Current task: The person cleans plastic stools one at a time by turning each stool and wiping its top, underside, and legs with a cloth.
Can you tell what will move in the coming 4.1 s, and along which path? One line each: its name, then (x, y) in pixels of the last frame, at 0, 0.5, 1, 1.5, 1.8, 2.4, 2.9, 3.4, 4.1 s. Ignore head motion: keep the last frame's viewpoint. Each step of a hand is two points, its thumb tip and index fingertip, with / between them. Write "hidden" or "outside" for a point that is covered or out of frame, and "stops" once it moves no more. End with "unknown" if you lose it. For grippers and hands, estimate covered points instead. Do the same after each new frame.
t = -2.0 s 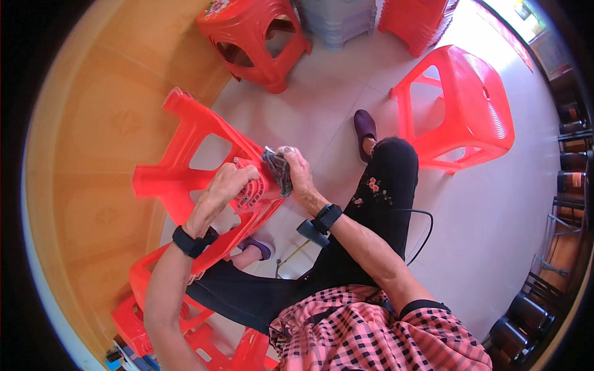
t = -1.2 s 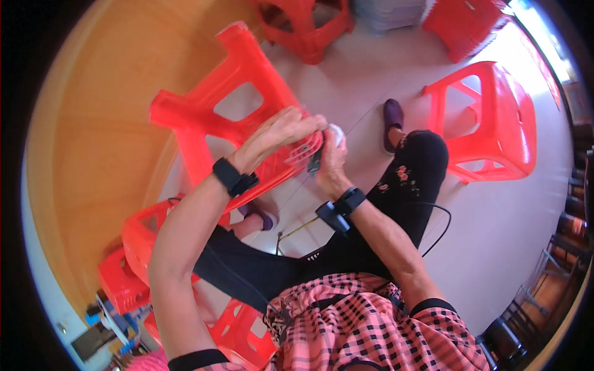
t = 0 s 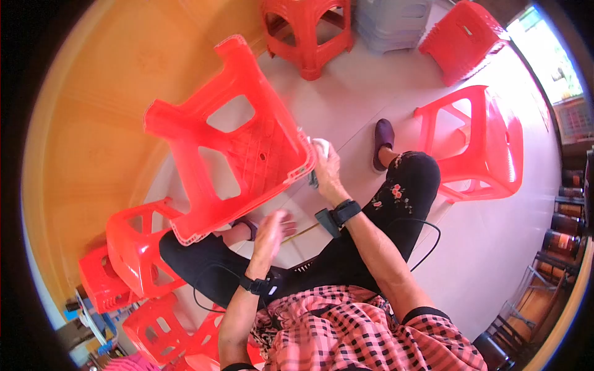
red plastic stool with several holes in the seat: (237, 148) (220, 133) (212, 147) (218, 140) (221, 149) (225, 146) (232, 144) stops
gray striped cloth: (317, 160) (295, 184) (289, 192) (299, 169) (300, 168) (320, 148) (318, 137) (319, 144) (302, 173)
left hand: (290, 214)/(293, 213) (195, 205)/(203, 200) (254, 217)/(257, 213) (247, 137)/(244, 131) (254, 154)/(254, 146) (294, 142)/(289, 126) (304, 150)/(294, 149) (310, 132)/(284, 121) (277, 174)/(272, 169)
right hand: (314, 141)/(313, 140) (272, 192)/(270, 185) (288, 169)/(284, 172) (308, 147)/(301, 151) (310, 149)/(304, 151) (316, 137)/(321, 124) (306, 132)/(317, 116) (303, 137)/(313, 126) (276, 181)/(285, 159)

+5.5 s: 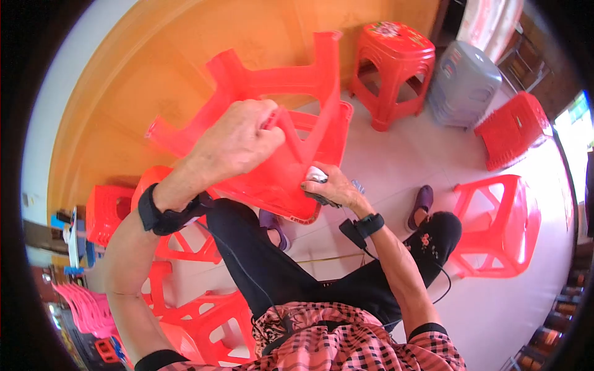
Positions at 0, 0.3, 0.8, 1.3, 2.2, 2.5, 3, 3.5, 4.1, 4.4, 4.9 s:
red plastic stool with several holes in the seat: (269, 158) (255, 136) (258, 139) (317, 74) (473, 150) (465, 146) (442, 141) (430, 140) (415, 125) (421, 121) (443, 137)
gray striped cloth: (320, 187) (312, 195) (296, 198) (326, 192) (434, 197) (448, 195) (441, 189) (442, 176) (434, 178) (439, 181) (440, 184)
left hand: (268, 131)/(257, 124) (194, 192)/(201, 187) (198, 171)/(219, 158) (216, 63)/(231, 51) (520, 127)/(507, 130) (456, 106)/(444, 99) (370, 69)/(360, 71) (411, 73)/(417, 89) (446, 128)/(432, 94) (467, 144)/(461, 112) (410, 143)/(409, 121)
right hand: (302, 184)/(304, 175) (295, 189)/(300, 182) (278, 194)/(286, 183) (307, 160)/(326, 155) (471, 172)/(443, 177) (490, 171)/(469, 173) (488, 166)/(469, 167) (483, 160)/(468, 156) (463, 168)/(453, 159) (467, 170)/(450, 160) (454, 154)/(439, 165)

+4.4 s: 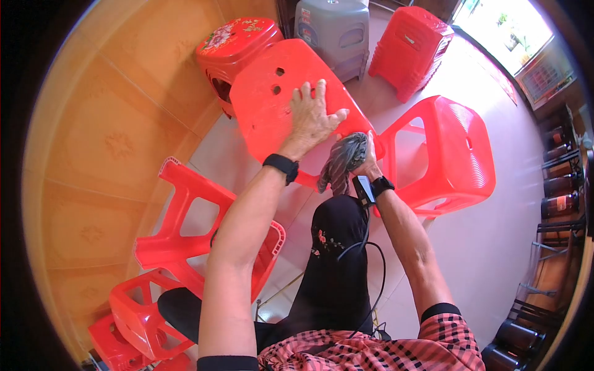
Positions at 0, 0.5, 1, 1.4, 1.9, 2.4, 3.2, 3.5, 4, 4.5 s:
red plastic stool with several holes in the seat: (295, 107) (325, 109) (339, 105) stops
red plastic stool with one hole in the seat: (204, 243) (204, 243) (204, 243) (219, 246) (214, 240) (200, 227) (239, 219) (238, 209) (223, 231) (215, 238)
gray striped cloth: (343, 160) (335, 175) (276, 179) (290, 187) (279, 188) (279, 196) (273, 237) (268, 230) (280, 236) (266, 222)
left hand: (345, 110)/(320, 77) (262, 167)/(251, 140) (292, 320)/(272, 296) (274, 275)/(252, 253) (259, 268)/(259, 260) (168, 232)/(168, 227) (190, 265)/(186, 258) (262, 284)/(235, 258) (210, 255)/(196, 219) (184, 183)/(169, 163)
right hand: (370, 128)/(342, 131) (333, 132)/(322, 155) (291, 133)/(273, 147) (290, 150)/(282, 163) (287, 148)/(274, 161) (270, 163)/(268, 173) (243, 229)/(255, 228) (239, 206)/(245, 213) (248, 220)/(254, 223) (239, 193)/(240, 204)

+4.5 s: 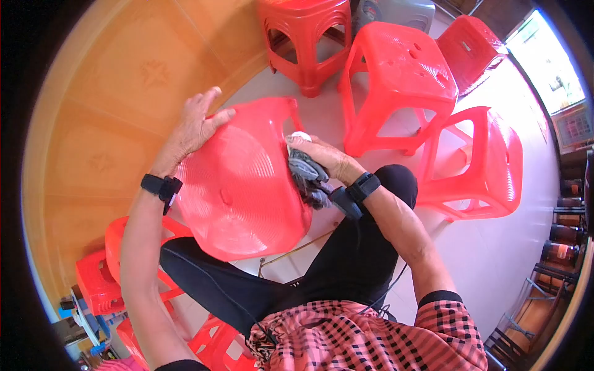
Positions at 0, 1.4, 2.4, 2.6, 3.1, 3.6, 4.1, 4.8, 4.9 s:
red plastic stool with one hole in the seat: (241, 181) (250, 173) (256, 172) (257, 169) (251, 161) (244, 172) (248, 168) (237, 156) (238, 156)
gray striped cloth: (308, 173) (302, 144) (224, 126) (231, 139) (252, 218) (288, 182) (315, 219) (310, 199) (317, 212)
left hand: (230, 112)/(215, 90) (202, 193)/(187, 187) (199, 190)/(192, 185) (198, 189)/(193, 185) (198, 187)/(198, 184) (194, 189)/(195, 185) (193, 186)/(193, 185) (190, 172)/(188, 173) (188, 172)/(186, 176)
right hand: (289, 135)/(284, 148) (300, 102)/(298, 107) (227, 130)/(220, 105) (239, 151)/(230, 120) (242, 247)/(222, 221) (290, 188)/(306, 165) (325, 197)/(329, 199) (310, 190)/(320, 184) (320, 198)/(326, 199)

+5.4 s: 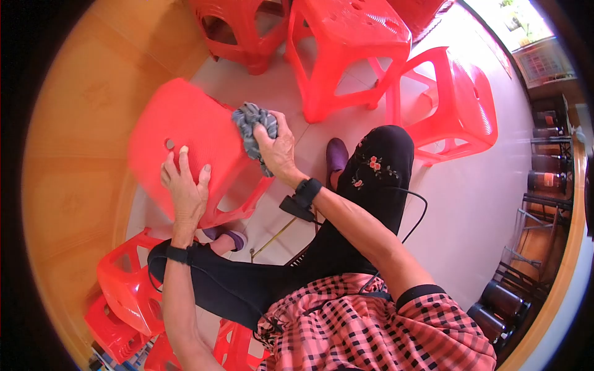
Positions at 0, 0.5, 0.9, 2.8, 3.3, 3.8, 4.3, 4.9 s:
red plastic stool with one hole in the seat: (195, 153) (196, 151) (199, 144) (188, 138) (188, 138) (188, 138) (184, 143) (182, 146)
gray striped cloth: (254, 132) (284, 156) (291, 162) (194, 219) (186, 230) (183, 248) (154, 176) (121, 136)
left hand: (204, 165)/(183, 145) (206, 174)/(184, 148) (207, 171)/(182, 148) (145, 179)/(158, 164) (154, 224)/(168, 206) (175, 252)/(160, 234) (162, 188)/(144, 164) (125, 147)/(114, 136)
right hand: (259, 123)/(270, 109) (282, 138)/(288, 139) (292, 145)/(299, 151) (197, 211)/(191, 198) (199, 239)/(184, 222) (158, 231)/(149, 204) (179, 142)/(179, 136) (179, 138)/(181, 133)

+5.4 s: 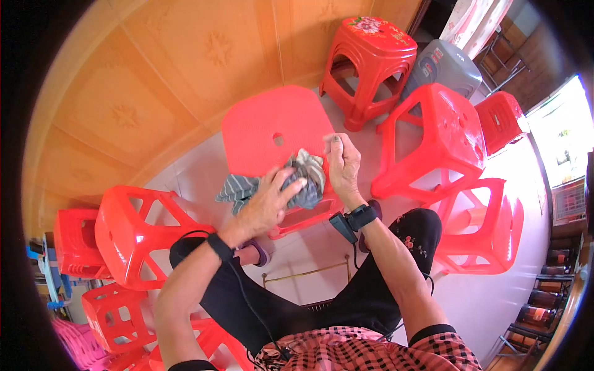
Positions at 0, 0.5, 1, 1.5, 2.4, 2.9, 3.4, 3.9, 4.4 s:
red plastic stool with one hole in the seat: (278, 150) (284, 151) (285, 158) (285, 162) (288, 153) (283, 152) (291, 157) (289, 166) (289, 166)
gray striped cloth: (290, 184) (256, 105) (286, 137) (282, 197) (322, 110) (244, 132) (265, 145) (294, 169) (283, 180)
left hand: (281, 198)/(301, 175) (255, 102)/(253, 83) (305, 143)/(312, 127) (262, 221)/(274, 202) (288, 190)/(276, 165) (285, 193)/(278, 168) (277, 191)/(275, 169) (284, 206)/(267, 178) (273, 209)/(251, 186)
right hand: (336, 136)/(325, 139) (330, 140)/(323, 143) (340, 134)/(326, 139) (296, 158)/(298, 136) (328, 87)/(340, 85) (223, 111)/(229, 107) (265, 136)/(271, 128) (288, 163)/(301, 162) (283, 153)/(287, 154)

